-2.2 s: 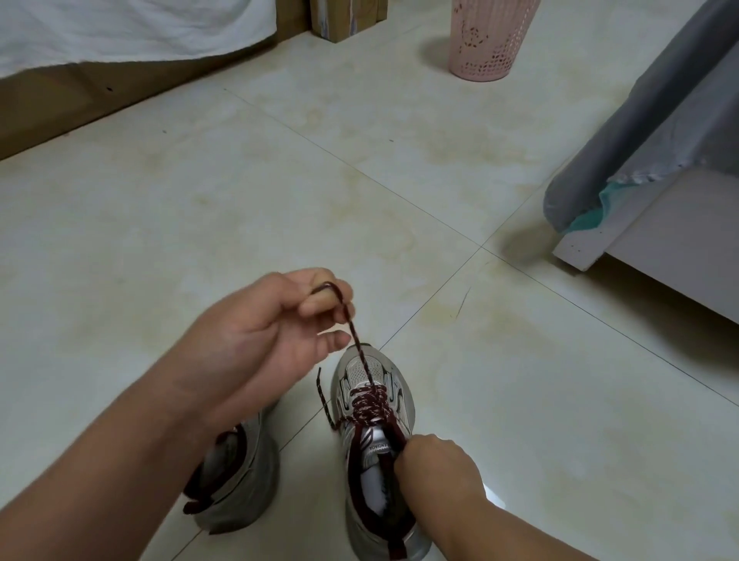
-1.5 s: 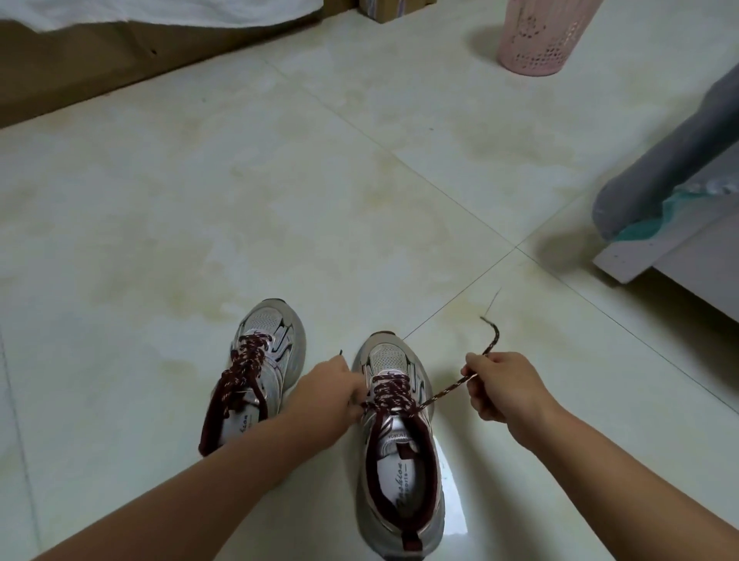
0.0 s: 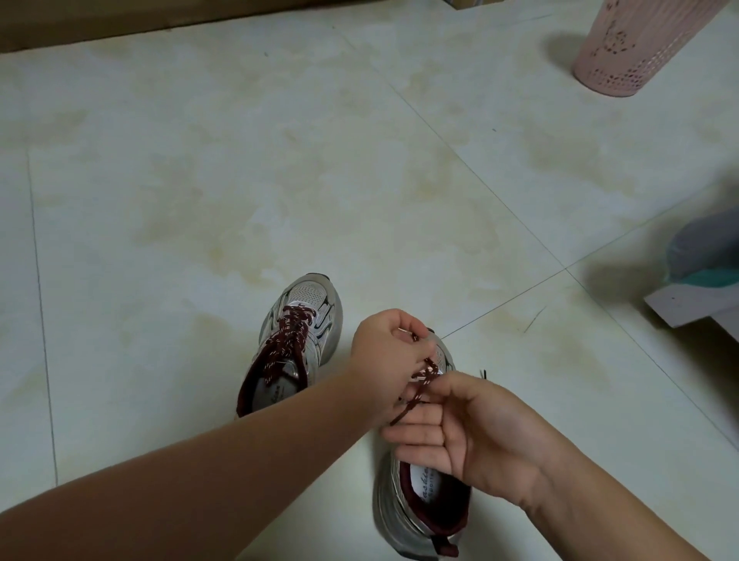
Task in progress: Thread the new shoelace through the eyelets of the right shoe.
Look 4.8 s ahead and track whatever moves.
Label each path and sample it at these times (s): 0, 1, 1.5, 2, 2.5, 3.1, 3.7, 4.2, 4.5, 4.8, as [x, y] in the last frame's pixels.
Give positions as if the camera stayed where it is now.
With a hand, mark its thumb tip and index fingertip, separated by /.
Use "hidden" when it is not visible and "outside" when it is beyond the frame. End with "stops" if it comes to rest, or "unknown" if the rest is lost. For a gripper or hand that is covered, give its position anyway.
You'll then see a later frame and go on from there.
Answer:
gray sneaker with maroon lining: [420, 451] [423, 434] [420, 438] [420, 439] [419, 438] [425, 430] [432, 428] [432, 428] [438, 429] [430, 428]
maroon speckled shoelace: [424, 377] [417, 387] [425, 391] [426, 389] [422, 391] [455, 381] [482, 371] [439, 389] stops
left hand: [431, 344]/[427, 337] [414, 328]/[425, 343] [404, 390]/[408, 386] [415, 397]/[418, 399] [428, 439]/[403, 403] [429, 428]/[428, 396] [475, 375]/[471, 393] [389, 357]/[374, 322] [452, 424]/[429, 423] [425, 428]/[433, 426]
right hand: [412, 388]/[390, 400] [420, 368]/[433, 398] [411, 429]/[415, 422] [415, 422]/[412, 422] [425, 405]/[426, 427] [560, 285]/[570, 305] [534, 328]/[531, 315] [477, 409]/[469, 412] [472, 406]/[457, 407] [464, 394]/[449, 393]

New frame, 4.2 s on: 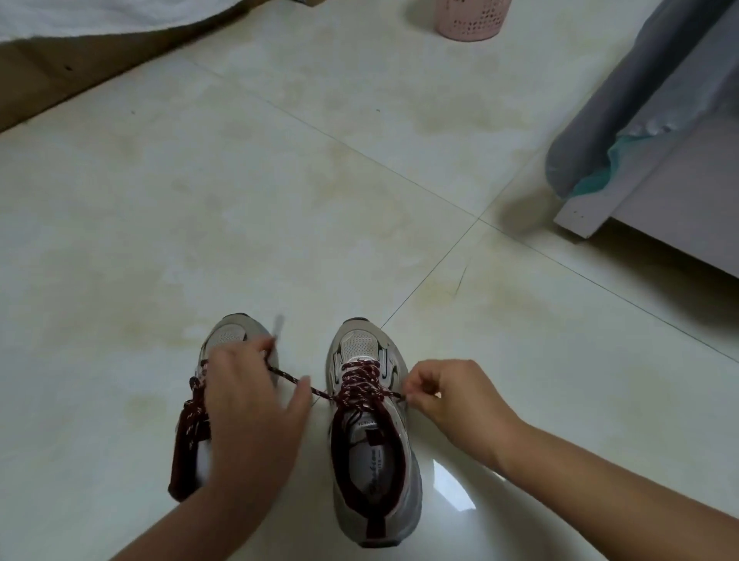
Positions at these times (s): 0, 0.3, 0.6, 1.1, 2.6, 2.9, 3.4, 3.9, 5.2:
maroon speckled shoelace: [360, 387] [365, 382] [364, 382] [364, 384] [362, 381] [359, 381] [337, 379] [344, 379] [322, 384]
left hand: [303, 375]/[272, 348] [386, 415]/[367, 423] [371, 428]/[374, 423] [384, 431]/[380, 425] [340, 338]/[327, 346] [307, 314]/[315, 321] [295, 338]/[314, 336] [322, 390]/[324, 397] [341, 407]/[320, 388]
right hand: [407, 392]/[395, 399] [401, 390]/[388, 397] [391, 382]/[379, 386] [385, 397]/[397, 398] [422, 348]/[419, 366] [428, 352]/[434, 341] [325, 416]/[346, 435] [340, 420]/[342, 431] [339, 367]/[349, 389]

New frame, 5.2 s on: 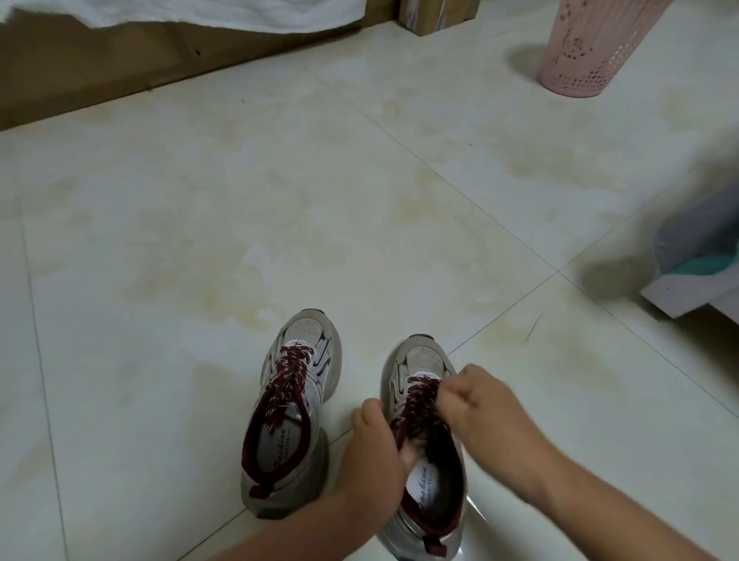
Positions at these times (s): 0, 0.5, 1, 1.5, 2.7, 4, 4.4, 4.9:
gray sneaker with maroon lining: [421, 442] [424, 441] [423, 435] [423, 435] [421, 437] [424, 443] [416, 460] [417, 448]
maroon speckled shoelace: [419, 404] [431, 396] [419, 398] [421, 403] [418, 406] [423, 410] [414, 439] [414, 424]
left hand: [409, 427]/[392, 403] [433, 427]/[415, 392] [365, 357]/[359, 326] [404, 372]/[409, 383] [383, 392]/[388, 401] [429, 400]/[428, 403] [409, 407]/[404, 408] [378, 416]/[389, 431]
right hand: [434, 391]/[453, 417] [482, 326]/[484, 342] [436, 376]/[424, 385] [444, 376]/[431, 377] [458, 398]/[449, 402] [425, 397]/[419, 406] [422, 423]/[429, 430] [450, 422]/[450, 435]

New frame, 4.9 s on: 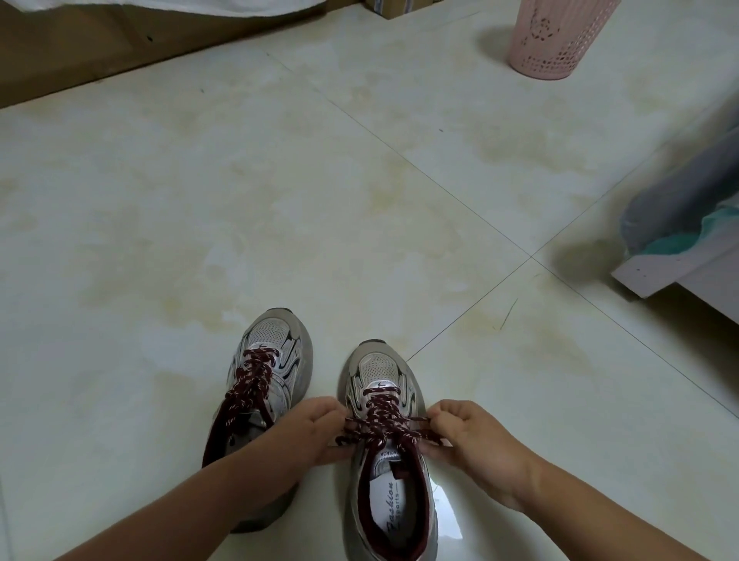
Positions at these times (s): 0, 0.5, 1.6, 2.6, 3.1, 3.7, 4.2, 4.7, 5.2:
gray sneaker with maroon lining: [387, 449] [385, 450] [386, 461] [377, 452] [398, 446] [394, 453] [403, 482] [400, 477] [400, 477]
maroon speckled shoelace: [385, 423] [382, 420] [380, 424] [382, 412] [393, 396] [423, 429] [400, 422] [399, 398] [397, 420]
left hand: [347, 417]/[358, 433] [359, 400]/[353, 414] [367, 435]/[368, 449] [374, 425]/[341, 443] [420, 424]/[394, 440] [438, 387]/[418, 431] [445, 367]/[407, 400] [411, 344]/[414, 376] [434, 351]/[446, 338]
right hand: [422, 419]/[422, 432] [407, 405]/[414, 416] [393, 428]/[406, 435] [412, 403]/[435, 431] [403, 406]/[419, 445] [427, 472]/[432, 452] [394, 423]/[394, 374] [404, 362]/[394, 383] [410, 363]/[417, 407]

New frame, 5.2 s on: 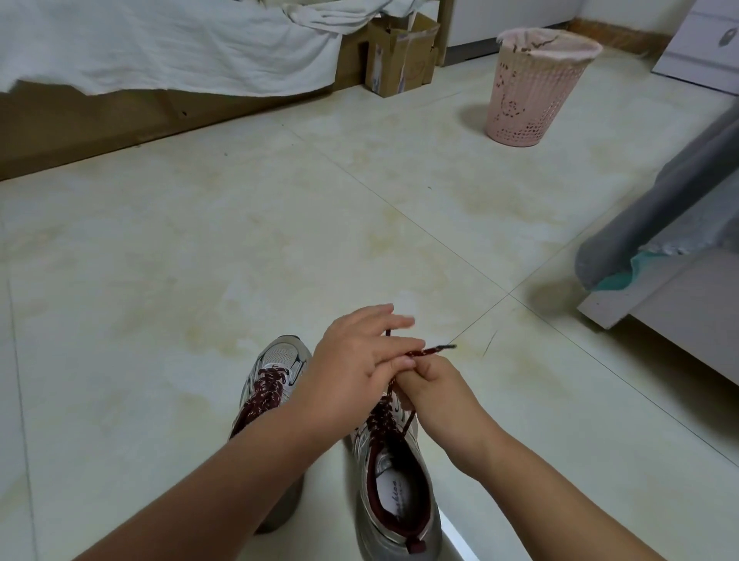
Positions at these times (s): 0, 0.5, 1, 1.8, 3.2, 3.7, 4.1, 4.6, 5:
maroon speckled shoelace: [387, 407] [380, 407] [381, 406] [381, 420] [387, 421] [383, 416] [380, 414] [378, 420] [382, 422]
left hand: [413, 351]/[424, 345] [376, 360]/[380, 386] [345, 352]/[341, 379] [379, 415]/[361, 438] [393, 420]/[399, 417] [384, 430]/[383, 447] [380, 420]/[392, 431] [356, 417]/[357, 420] [364, 411]/[359, 424]
right hand: [398, 367]/[401, 393] [411, 407]/[395, 402] [446, 379]/[449, 399] [387, 430]/[420, 458] [390, 416]/[398, 433] [396, 431]/[403, 401] [385, 426]/[385, 425] [414, 451]/[431, 461] [417, 440]/[425, 438]

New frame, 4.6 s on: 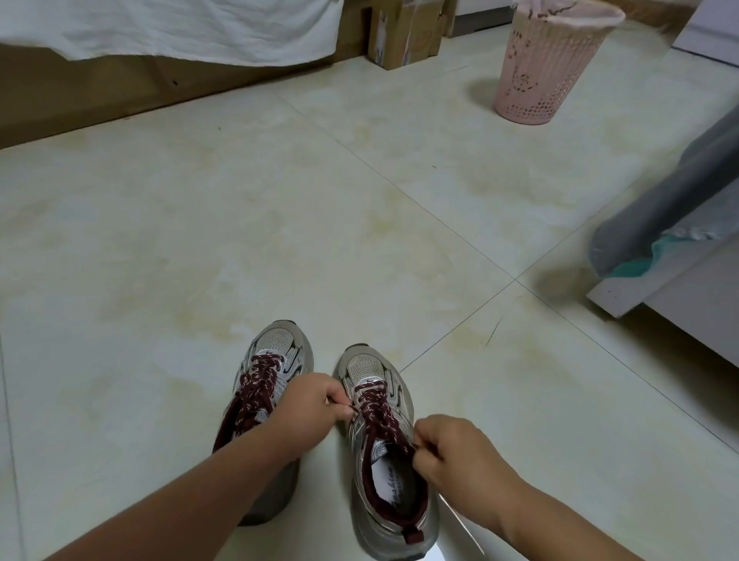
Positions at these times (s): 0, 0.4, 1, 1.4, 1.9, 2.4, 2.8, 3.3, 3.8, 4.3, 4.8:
left hand: [354, 407]/[355, 412] [363, 402]/[357, 416] [405, 431]/[393, 423] [391, 409]/[376, 419] [387, 358]/[403, 336] [386, 399]/[395, 392] [382, 412]/[385, 411] [374, 423]/[369, 435] [376, 412]/[383, 408] [374, 415]/[382, 417] [377, 421]/[386, 426]
right hand: [415, 445]/[433, 457] [418, 434]/[428, 433] [396, 394]/[393, 377] [381, 425]/[382, 410] [380, 415]/[370, 416] [377, 409]/[397, 387] [384, 430]/[391, 398] [384, 410]/[378, 402] [388, 413]/[395, 437] [386, 414]/[388, 416] [374, 420]/[383, 426]

